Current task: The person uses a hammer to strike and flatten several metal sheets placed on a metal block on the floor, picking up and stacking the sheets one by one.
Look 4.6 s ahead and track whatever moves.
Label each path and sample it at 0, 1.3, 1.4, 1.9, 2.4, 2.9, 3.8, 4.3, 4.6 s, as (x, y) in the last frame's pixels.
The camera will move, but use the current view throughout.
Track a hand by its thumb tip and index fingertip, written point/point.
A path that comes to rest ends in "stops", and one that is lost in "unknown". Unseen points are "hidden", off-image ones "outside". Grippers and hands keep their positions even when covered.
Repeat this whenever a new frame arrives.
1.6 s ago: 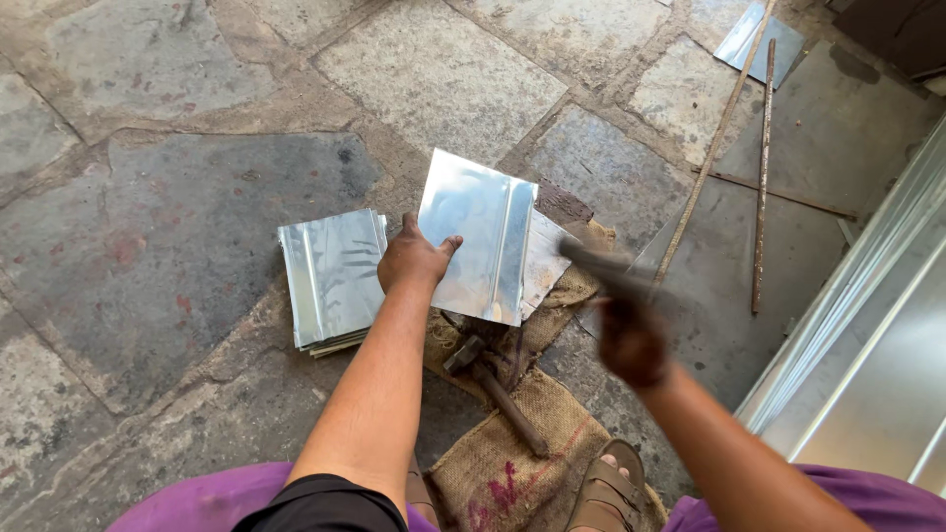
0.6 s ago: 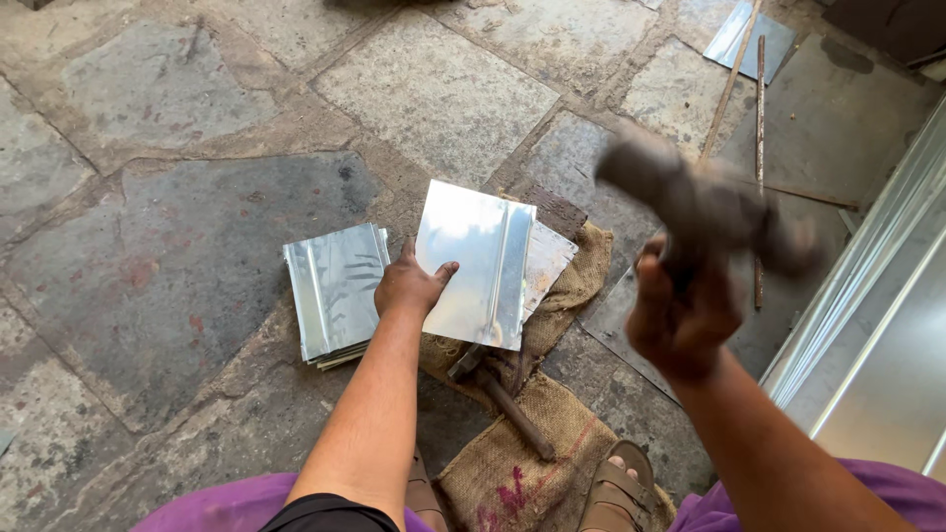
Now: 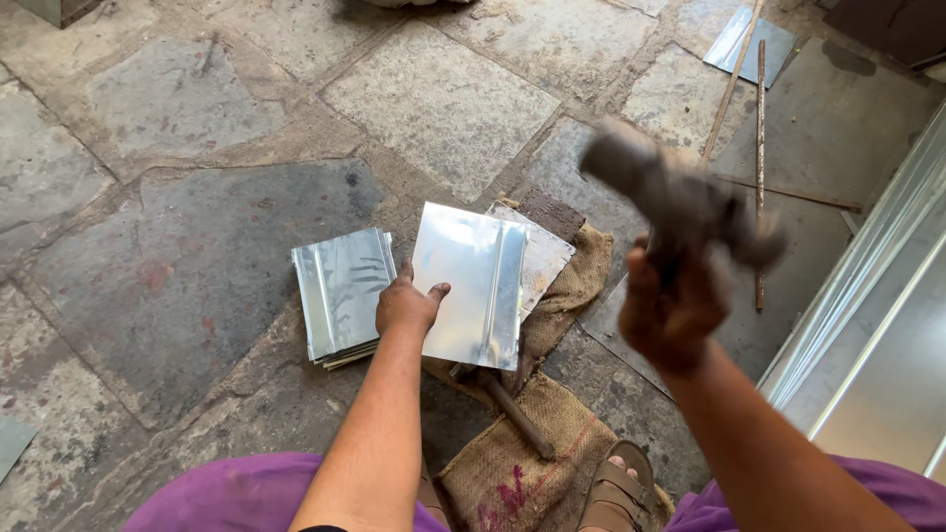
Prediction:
ball-peen hammer: (680, 219) (564, 271) (552, 280) (558, 274) (649, 240) (673, 168) (590, 189) (564, 219) (596, 244)
shiny ridged metal sheet: (469, 285) (468, 297) (471, 301) stops
left hand: (449, 287)/(405, 260) (447, 293)/(408, 274) stops
right hand: (640, 272)/(643, 251) (571, 289)/(568, 260) (564, 298)/(565, 274) (568, 299)/(566, 281) (610, 266)/(603, 254) (636, 235)/(638, 211) (598, 235)/(593, 225) (574, 254)/(573, 248) (591, 272)/(586, 240)

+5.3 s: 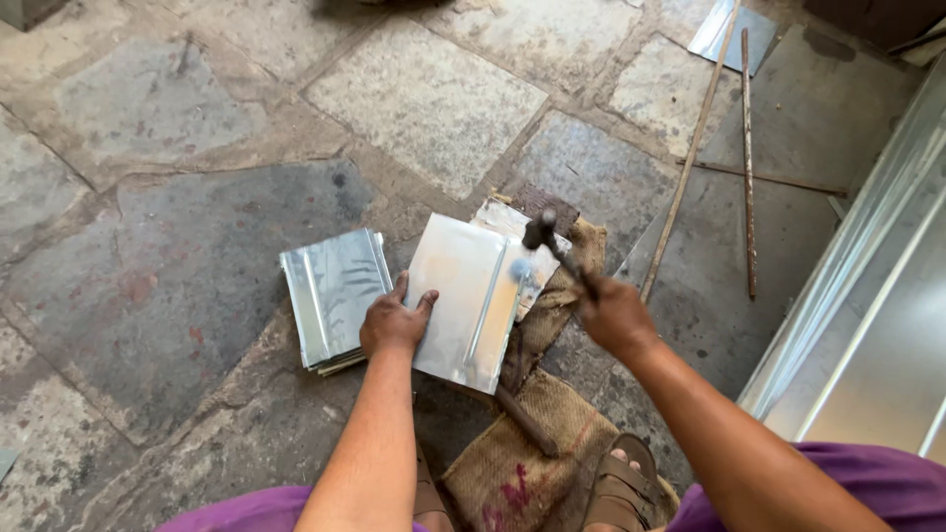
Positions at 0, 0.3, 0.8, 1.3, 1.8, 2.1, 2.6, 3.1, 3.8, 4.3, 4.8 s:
ball-peen hammer: (562, 256) (642, 152) (626, 140) (586, 171) (579, 211) (612, 240) (645, 194) (643, 157) (588, 260) (630, 235) (686, 166)
shiny ridged metal sheet: (464, 301) (466, 297) (466, 296) (465, 293) (467, 292) (466, 289) (466, 289) (466, 286) stops
right hand: (574, 283)/(572, 278) (625, 234)/(638, 198) (624, 223)/(631, 188) (605, 235)/(607, 199) (593, 256)/(590, 230) (596, 273)/(587, 252) (626, 260)/(624, 231) (627, 247)/(635, 213) (581, 289)/(582, 263) (605, 276)/(605, 250) (643, 253)/(664, 217)

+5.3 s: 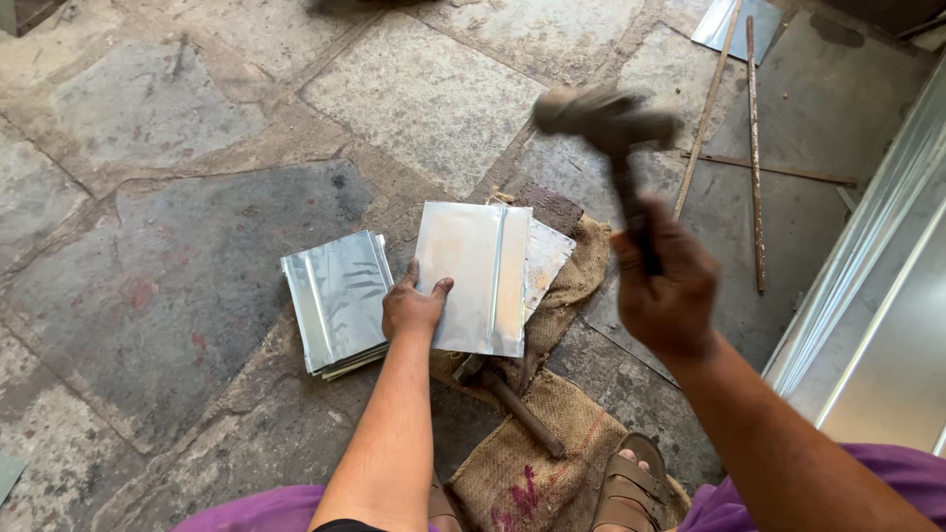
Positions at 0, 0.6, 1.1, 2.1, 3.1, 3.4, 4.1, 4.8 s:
ball-peen hammer: (619, 157) (638, 169) (602, 176) (565, 277) (582, 272) (583, 200) (709, 168) (624, 281)
shiny ridged metal sheet: (471, 278) (470, 275) (470, 273) (466, 277) (464, 267) stops
left hand: (456, 281)/(414, 262) (453, 279)/(411, 261) (450, 276)/(409, 262) (447, 276)/(408, 262) (443, 272)/(405, 262) stops
right hand: (625, 243)/(626, 221) (628, 255)/(648, 214) (614, 250)/(616, 223) (586, 309)/(582, 288) (583, 309)/(577, 280) (604, 271)/(604, 242) (659, 266)/(676, 227) (600, 312)/(603, 294)

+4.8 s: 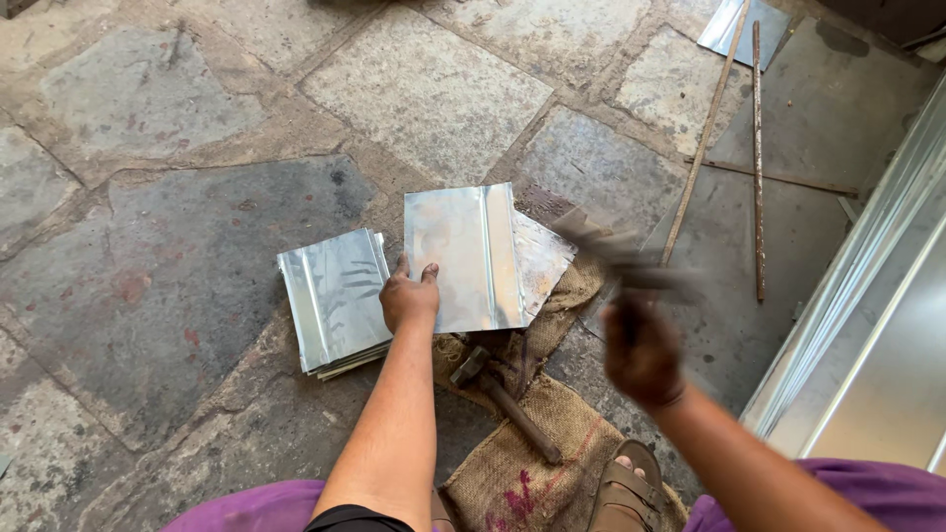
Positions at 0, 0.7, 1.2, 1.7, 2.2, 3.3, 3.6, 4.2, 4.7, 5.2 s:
ball-peen hammer: (627, 281) (559, 297) (569, 299) (624, 279) (602, 290) (725, 227) (710, 231) (800, 207) (604, 261) (596, 246)
shiny ridged metal sheet: (461, 259) (459, 256) (456, 251) (455, 251) (454, 250) (525, 245) (503, 270) (469, 261) (463, 257) (471, 263)
left hand: (437, 268)/(404, 257) (432, 265)/(400, 255) (429, 265)/(399, 258) (426, 263)/(396, 254) (425, 261)/(395, 253) (457, 231)/(462, 233) (429, 274)/(425, 261) (457, 275)/(402, 262) stops
right hand: (602, 312)/(605, 293) (582, 332)/(580, 318) (581, 322)/(579, 301) (603, 318)/(607, 288) (597, 331)/(596, 300) (701, 259)/(698, 255) (695, 262)/(691, 256) (718, 258)/(728, 234) (608, 313)/(609, 287) (603, 303)/(607, 271)

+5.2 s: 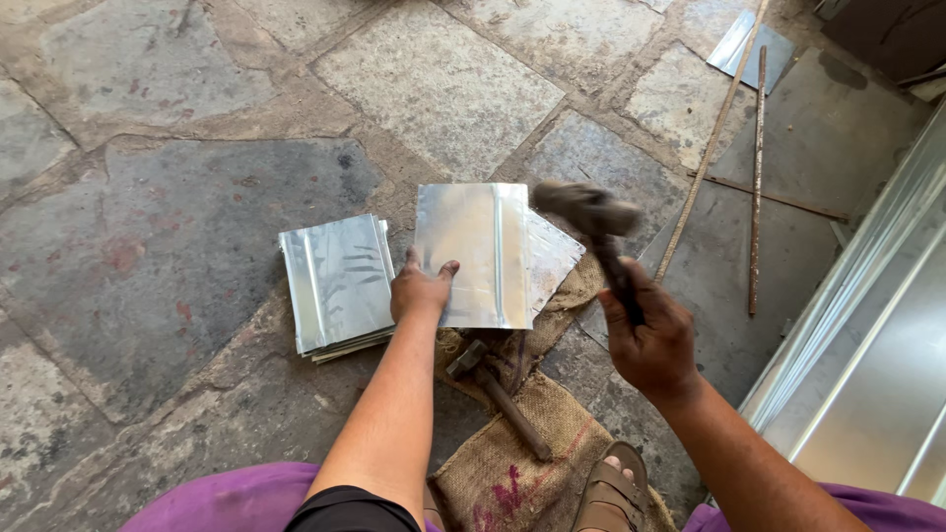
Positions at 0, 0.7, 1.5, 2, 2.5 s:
ball-peen hammer: (603, 244) (584, 265) (615, 181) (600, 177) (593, 211)
shiny ridged metal sheet: (471, 256) (476, 271) (475, 280) stops
left hand: (461, 263)/(406, 249) (461, 279)/(413, 258) (459, 283)/(412, 263) stops
right hand: (606, 301)/(612, 270) (582, 291)/(584, 273) (610, 244)/(614, 223) (602, 237)/(606, 211) (592, 258)/(594, 233)

